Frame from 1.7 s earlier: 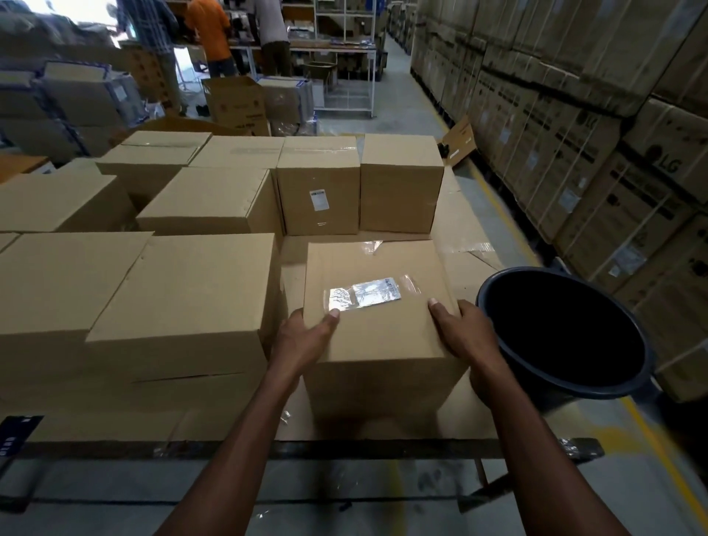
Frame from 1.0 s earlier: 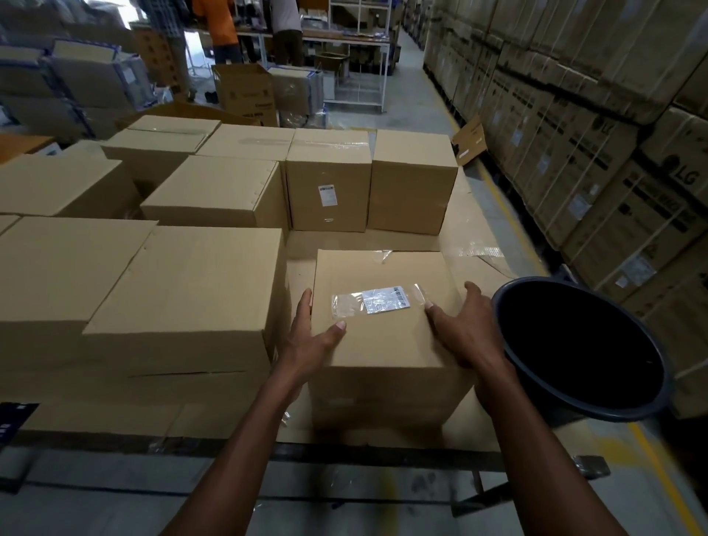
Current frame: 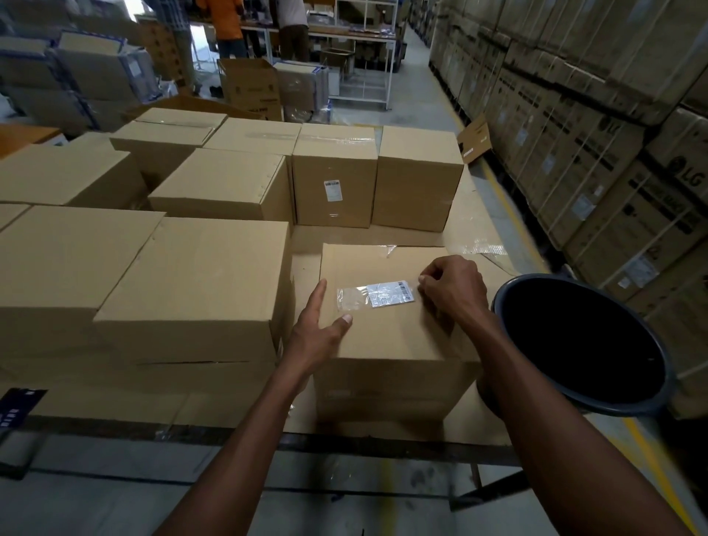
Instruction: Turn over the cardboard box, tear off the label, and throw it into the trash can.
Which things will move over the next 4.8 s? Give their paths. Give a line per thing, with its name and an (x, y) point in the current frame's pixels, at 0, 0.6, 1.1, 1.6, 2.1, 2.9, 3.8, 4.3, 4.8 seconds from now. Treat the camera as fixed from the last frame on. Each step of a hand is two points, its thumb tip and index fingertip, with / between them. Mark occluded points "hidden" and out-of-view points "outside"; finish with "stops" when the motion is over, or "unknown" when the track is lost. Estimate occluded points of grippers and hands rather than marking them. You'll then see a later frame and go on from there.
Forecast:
brown cardboard box: (393, 327) (397, 326) (394, 330) (387, 335) (388, 330) (389, 327) (330, 309) (247, 314) (231, 313)
white label with clear tape: (389, 293) (376, 277) (413, 215) (575, 249) (618, 324) hidden hidden hidden hidden
left hand: (348, 312)/(322, 275) (354, 314)/(321, 274) (353, 315)/(321, 274) (348, 312)/(328, 277) (349, 312)/(331, 277) (342, 309)/(329, 278) (318, 293)/(299, 265) (223, 292)/(211, 269) (214, 288)/(195, 267)
right hand: (424, 279)/(424, 283) (406, 236)/(408, 243) (437, 176)/(436, 177) (602, 198)/(606, 196) (621, 291)/(624, 291) (440, 307)/(461, 297) (381, 291)/(382, 277) (287, 299)/(308, 278) (270, 300)/(290, 279)

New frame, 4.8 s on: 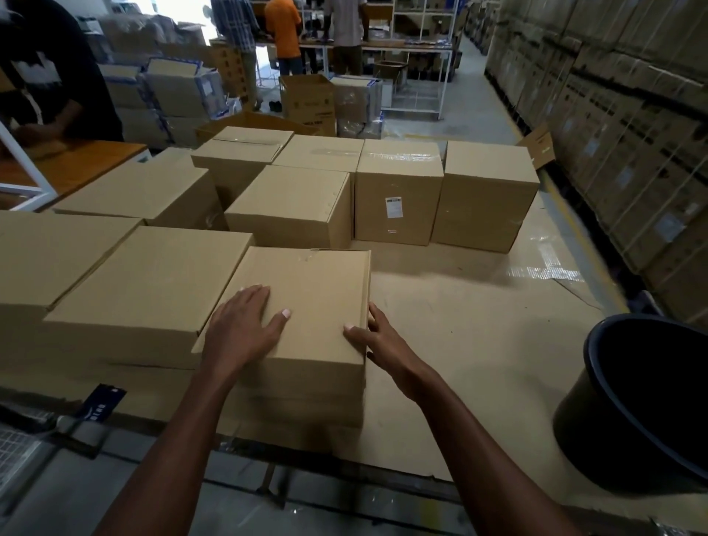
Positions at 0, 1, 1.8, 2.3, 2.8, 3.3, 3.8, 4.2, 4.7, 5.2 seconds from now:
brown cardboard box: (291, 206) (291, 206) (299, 208) (321, 213) (419, 235) (474, 272) (473, 294) (482, 347) (473, 370) (493, 380)
left hand: (285, 309)/(267, 286) (359, 217)/(339, 206) (266, 196)/(244, 202) (301, 197)/(269, 207) (391, 219)/(377, 229) (453, 248)/(430, 249) (445, 300)/(407, 283) (452, 392)/(393, 349) (440, 444)/(391, 403) (433, 384)/(400, 356)
right hand: (341, 326)/(357, 303) (401, 214)/(405, 214) (317, 196)/(328, 218) (347, 206)/(356, 225) (456, 220)/(458, 236) (524, 256)/(531, 271) (523, 299)/(532, 299) (535, 390)/(564, 364) (513, 463)/(527, 434) (601, 408)/(594, 381)

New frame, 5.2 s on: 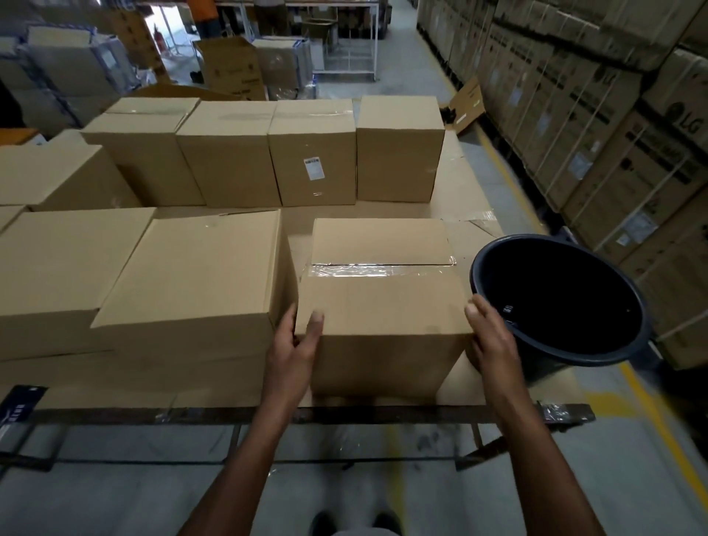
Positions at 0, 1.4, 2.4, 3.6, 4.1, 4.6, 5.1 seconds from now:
blue and white label with tape: hidden (379, 259) (379, 259) (381, 236) (381, 214) (385, 190) (417, 157)
left hand: (320, 312)/(305, 299) (333, 380)/(316, 350) (349, 278)/(341, 246) stops
right hand: (464, 309)/(470, 292) (423, 390)/(434, 367) (377, 298)/(378, 284) (390, 198)/(392, 202) (388, 155)/(389, 159) (396, 133)/(398, 139) (449, 101)/(446, 108)

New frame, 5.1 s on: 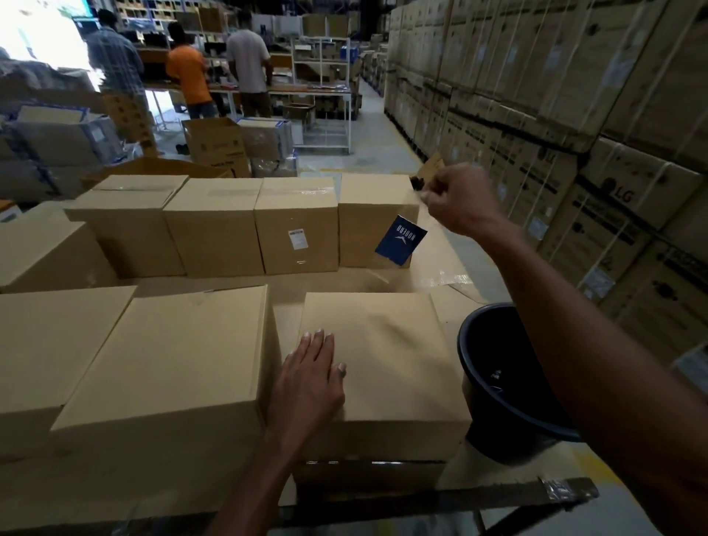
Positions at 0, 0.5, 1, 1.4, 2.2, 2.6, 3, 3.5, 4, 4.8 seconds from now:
brown cardboard box: (378, 381) (366, 379) (360, 377) (360, 377) (367, 379) (341, 367) (331, 367) (311, 367) (320, 361) (319, 303)
blue and white label with tape: (400, 240) (527, 280) (541, 354) (534, 367) (521, 392) stops
left hand: (339, 357)/(326, 323) (337, 360)/(327, 328) (337, 361)/(327, 330) (339, 361)/(329, 330) (324, 375)/(325, 341) (327, 365)/(319, 329) (326, 364)/(305, 329) (294, 363)/(275, 330) (317, 363)/(288, 322) (311, 283)/(297, 261)
right hand: (426, 194)/(424, 199) (565, 235)/(563, 241) (572, 320)/(569, 322) (580, 334)/(580, 334) (417, 364)/(435, 341) (387, 353)/(406, 319) (374, 352)/(388, 318) (350, 354)/(372, 316) (359, 344)/(379, 313) (347, 278)/(361, 265)

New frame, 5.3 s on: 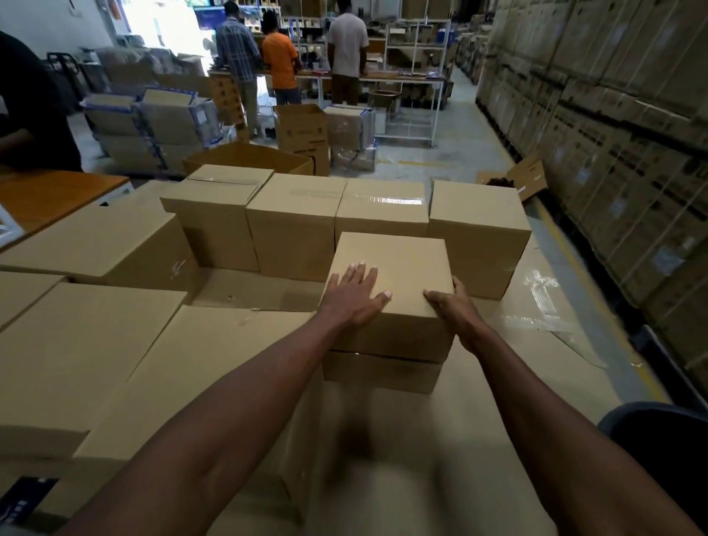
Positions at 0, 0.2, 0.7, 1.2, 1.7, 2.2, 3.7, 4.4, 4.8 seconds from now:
brown cardboard box: (387, 304) (372, 294) (288, 271) (218, 261) stops
brown cardboard box: (478, 234) (478, 234) (478, 234) (478, 234) (478, 234) (473, 232) (489, 284) (448, 351) (452, 381)
left hand: (387, 290)/(374, 264) (367, 278)/(344, 253) (268, 259)/(253, 245) (204, 255)/(192, 239) (352, 237)/(344, 228) (452, 224)/(435, 210) (474, 262)/(446, 246) (414, 353)/(387, 324) (407, 460)/(359, 390)
right hand: (426, 290)/(443, 277) (405, 279)/(421, 266) (316, 267)/(326, 253) (247, 270)/(272, 251) (387, 248)/(399, 244) (511, 227)/(525, 224) (539, 262)/(566, 278) (504, 348)/(525, 348) (511, 452)/(550, 430)

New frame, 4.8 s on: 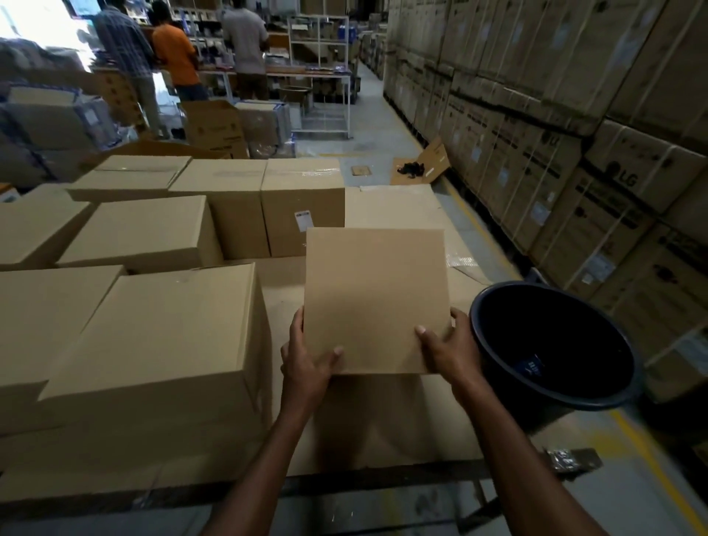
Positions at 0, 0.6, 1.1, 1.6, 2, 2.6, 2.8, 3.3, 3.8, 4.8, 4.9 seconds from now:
brown cardboard box: (376, 301) (374, 350) (383, 352) (379, 352) (378, 351) (380, 354) (379, 351) (381, 353) (374, 349) stops
dark navy and white label with tape: hidden (378, 323) (378, 323) (377, 322) (377, 321) (382, 300) (387, 284) (402, 236) (472, 221) (550, 369) (550, 369)
left hand: (343, 345)/(299, 307) (332, 425)/(307, 388) (329, 368)/(307, 331) (338, 350)/(334, 324) (338, 348)/(334, 323) stops
right hand: (417, 326)/(443, 309) (412, 429)/(435, 392) (457, 400)/(467, 356) (366, 362)/(365, 346) (369, 352)/(368, 347) (390, 273)/(386, 277) (399, 250)/(396, 253) (425, 200)/(419, 205) (503, 182)/(501, 179) (562, 301)/(557, 304) (537, 303)/(532, 302)

